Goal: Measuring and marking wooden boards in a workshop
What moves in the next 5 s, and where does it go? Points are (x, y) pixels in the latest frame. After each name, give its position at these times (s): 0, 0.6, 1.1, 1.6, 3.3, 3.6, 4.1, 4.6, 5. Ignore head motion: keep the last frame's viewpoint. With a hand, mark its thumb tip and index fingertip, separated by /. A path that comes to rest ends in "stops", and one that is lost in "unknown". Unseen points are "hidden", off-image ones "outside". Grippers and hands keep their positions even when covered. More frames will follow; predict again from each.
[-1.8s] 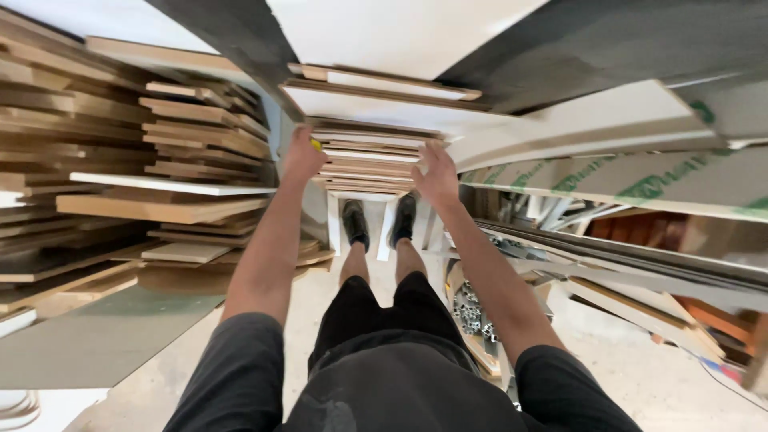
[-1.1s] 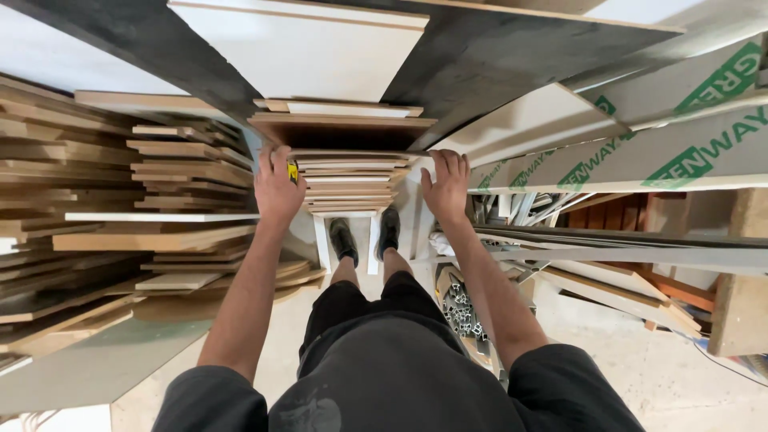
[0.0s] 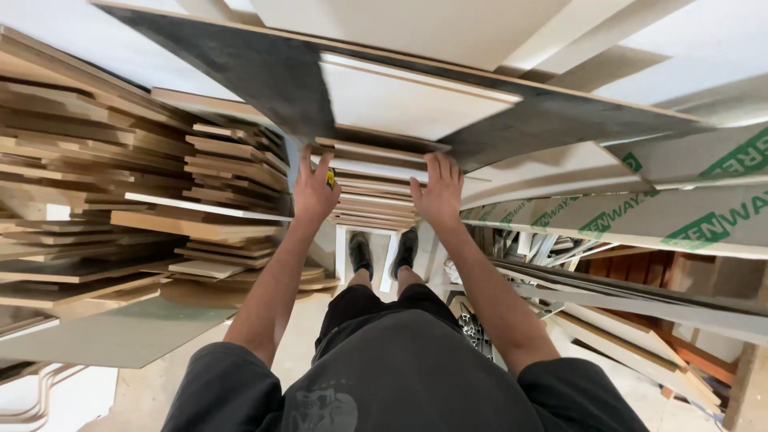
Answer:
yellow and black tape measure: (330, 178) (330, 166) (245, 94) (240, 152) (317, 184) (385, 275) (390, 291) (430, 307) (444, 308)
wide white laminated board: (378, 169) (385, 161) (394, 164) stops
large thin black sheet: (504, 126) (504, 126) (340, 95) (375, 152) (333, 107) (333, 107) hidden hidden hidden
left hand: (331, 184)/(330, 154) (332, 180)/(331, 142) (266, 111)/(214, 26) (257, 154)/(236, 111) (294, 178)/(302, 163) (383, 257)/(385, 250) (383, 287)/(380, 285) (318, 281)/(313, 280) (308, 286)/(304, 285)
right hand: (411, 181)/(426, 155) (423, 169)/(434, 145) (516, 112)/(569, 74) (511, 171)/(536, 160) (409, 247)/(418, 216) (374, 291)/(387, 252) (377, 301)/(382, 275) (423, 313)/(415, 295) (435, 314)/(430, 299)

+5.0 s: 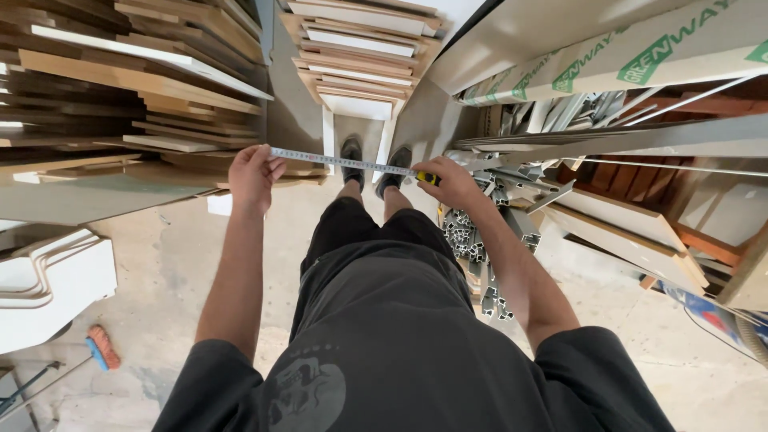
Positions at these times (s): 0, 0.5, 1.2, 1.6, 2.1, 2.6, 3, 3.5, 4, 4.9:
yellow and black tape measure: (427, 178) (427, 179) (422, 152) (421, 142) (421, 142) (424, 148) (415, 153) (433, 170) (435, 163) (435, 197)
left hand: (267, 148)/(262, 149) (287, 160)/(286, 156) (277, 133)/(275, 129) (285, 140)/(283, 137) (272, 119)/(270, 114) (279, 132)/(276, 128) (321, 119)/(319, 114) (342, 36)/(352, 6) (343, 51)/(346, 18) (366, 64)/(360, 38)
right hand: (418, 186)/(413, 168) (420, 186)/(412, 171) (416, 158)/(409, 144) (417, 145)/(408, 135) (416, 148)/(410, 134) (419, 153)/(412, 141) (408, 157)/(406, 143) (424, 170)/(425, 161) (426, 165)/(428, 157) (424, 194)/(429, 183)

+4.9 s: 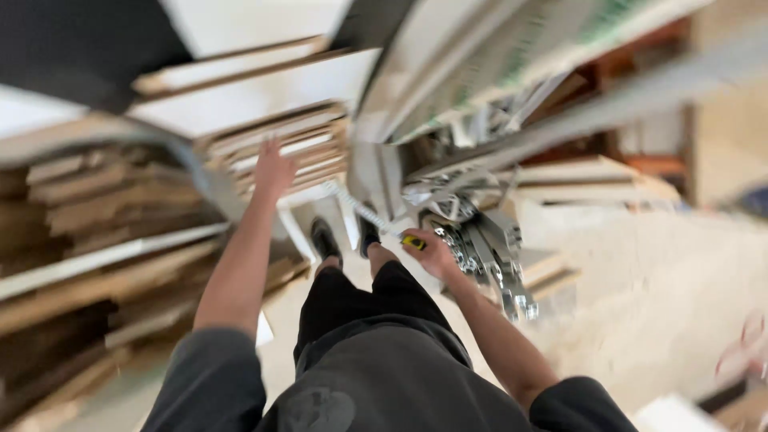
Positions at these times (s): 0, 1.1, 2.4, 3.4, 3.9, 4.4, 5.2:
yellow and black tape measure: (414, 242) outside outside outside outside outside outside
left hand: (295, 160)/(280, 142) (493, 408)/(489, 406) outside outside outside outside outside
right hand: (403, 245)/(402, 232) outside outside outside outside outside outside

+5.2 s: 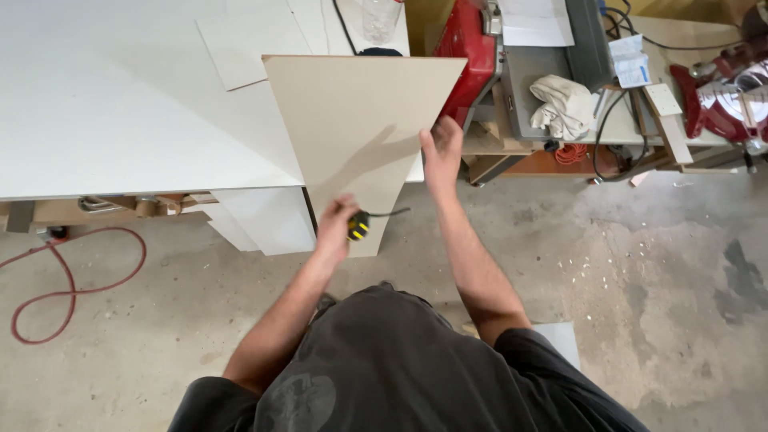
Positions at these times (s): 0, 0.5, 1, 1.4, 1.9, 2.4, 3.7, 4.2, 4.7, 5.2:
yellow and black tape measure: (358, 226) (340, 205) (370, 269) (395, 292) (364, 334) (290, 372) (224, 254) (275, 238) (322, 224) (277, 292)
long thin beige panel: (358, 144) (435, 137) (545, 132) (532, 135) (524, 149) (462, 213) stops
white rectangular board: (274, 220) (274, 220) (274, 220) (274, 220) (274, 220) (274, 220) (274, 238) (358, 212) (358, 207) (344, 209)
left hand: (352, 202)/(345, 198) (344, 171)/(348, 161) (371, 242)/(371, 241) (390, 266)/(389, 265) (354, 309)/(356, 305) (279, 351)/(282, 349) (235, 238)/(229, 239) (328, 204)/(323, 207) (326, 207)/(320, 206) (269, 281)/(274, 282)
right hand: (421, 130)/(441, 122) (529, 129)/(517, 125) (664, 108)/(649, 102) (648, 103)/(640, 94) (629, 127)/(625, 126) (438, 253)/(442, 250) (305, 232)/(315, 230) (390, 203)/(400, 201) (393, 198)/(404, 193) (264, 295)/(273, 266)

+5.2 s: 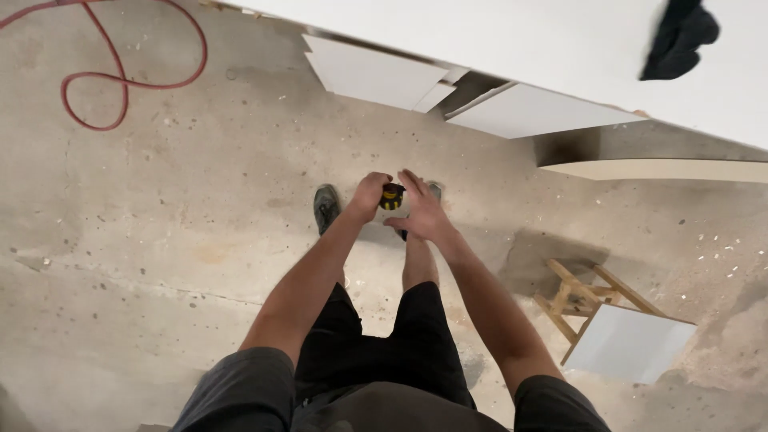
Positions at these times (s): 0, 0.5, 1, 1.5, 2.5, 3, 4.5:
yellow and black tape measure: (391, 196) (371, 187) (457, 229) (460, 301) (148, 378) (117, 390) (507, 361)
thin white rectangular panel: (372, 74) (372, 74) (384, 79) (351, 129) (93, 226) (13, 256) (501, 128)
left hand: (386, 179)/(388, 177) (354, 179)/(344, 176) (361, 74)/(359, 46) (306, 139)/(301, 137) (59, 382)/(78, 371) outside (511, 138)/(521, 129)
right hand: (388, 213)/(405, 170) (365, 192)/(362, 171) (448, 227)/(449, 218) (452, 294)/(454, 288) (130, 392)/(131, 376) (104, 403)/(95, 385) (501, 355)/(505, 344)

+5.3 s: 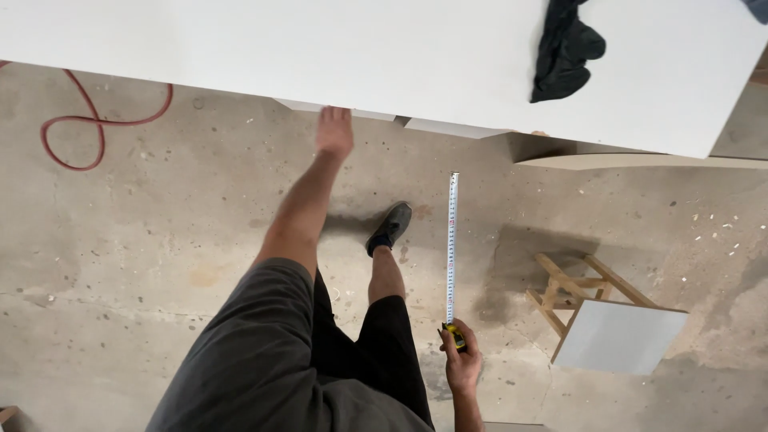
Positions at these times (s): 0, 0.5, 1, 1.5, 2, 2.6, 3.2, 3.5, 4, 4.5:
yellow and black tape measure: (455, 336) (388, 298) (408, 315) (403, 310) (413, 316) (400, 314) (385, 314) (393, 274) (410, 122) (429, 101)
thin white panel: (342, 112) (323, 116) (335, 125) (329, 104) (358, 150) (477, 135) (462, 132) stops
left hand: (346, 127)/(348, 109) (324, 124)/(330, 123) (326, 130)/(330, 128) (323, 111)/(329, 107) (353, 153)/(358, 152) (462, 137)/(468, 135) (317, 111)/(314, 96) (280, 93)/(273, 73) (235, 72)/(239, 85) (253, 69)/(243, 89)
right hand: (445, 331)/(452, 322) (381, 297)/(387, 288) (401, 309)/(406, 303) (397, 306)/(401, 299) (406, 310)/(411, 304) (397, 306)/(400, 301) (380, 309)/(384, 302) (382, 269)/(389, 260) (401, 125)/(399, 110) (418, 102)/(436, 117)

